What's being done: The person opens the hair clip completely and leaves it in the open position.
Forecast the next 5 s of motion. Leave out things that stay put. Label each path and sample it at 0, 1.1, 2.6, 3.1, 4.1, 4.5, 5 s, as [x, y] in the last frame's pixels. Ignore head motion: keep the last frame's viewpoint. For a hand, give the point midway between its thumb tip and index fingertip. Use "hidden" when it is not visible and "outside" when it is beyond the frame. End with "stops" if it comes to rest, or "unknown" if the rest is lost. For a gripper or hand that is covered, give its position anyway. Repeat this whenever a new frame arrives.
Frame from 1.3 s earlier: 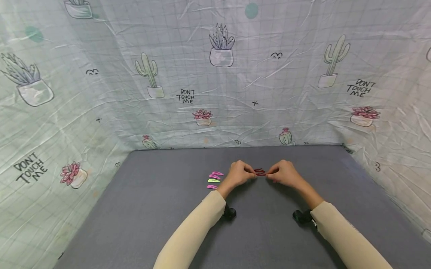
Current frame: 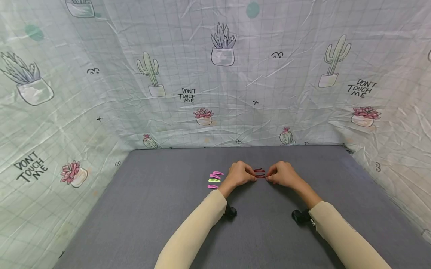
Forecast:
purple-pink hair clip: [213, 187] [213, 187] [211, 184] [212, 185] [225, 177] [234, 178] [236, 179]
left hand: [255, 178] [229, 172] [207, 184] [207, 185] [219, 178] [228, 180] [231, 179]
right hand: [266, 179] [246, 170] [214, 186] [216, 186] [229, 177] [237, 179] [239, 180]

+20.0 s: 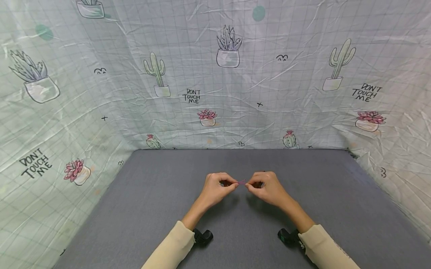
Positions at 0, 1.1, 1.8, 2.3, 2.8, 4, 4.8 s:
purple-pink hair clip: [242, 183] [242, 183] [243, 181] [249, 173] [263, 175] [265, 185] [266, 185]
left hand: [237, 185] [237, 185] [238, 184] [243, 177] [256, 176] [260, 185] [260, 186]
right hand: [246, 188] [246, 188] [246, 184] [253, 176] [267, 176] [270, 188] [270, 188]

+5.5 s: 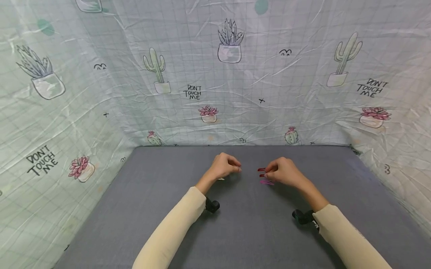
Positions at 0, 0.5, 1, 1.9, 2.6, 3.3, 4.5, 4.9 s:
bright pink hair clip: [221, 171] [221, 171] [221, 171] [221, 170] [220, 169] [227, 164] [243, 180] [243, 184]
left hand: [239, 169] [218, 165] [216, 168] [216, 169] [216, 169] [222, 165] [238, 182] [237, 186]
right hand: [264, 175] [239, 168] [226, 171] [225, 172] [225, 171] [231, 165] [247, 184] [246, 188]

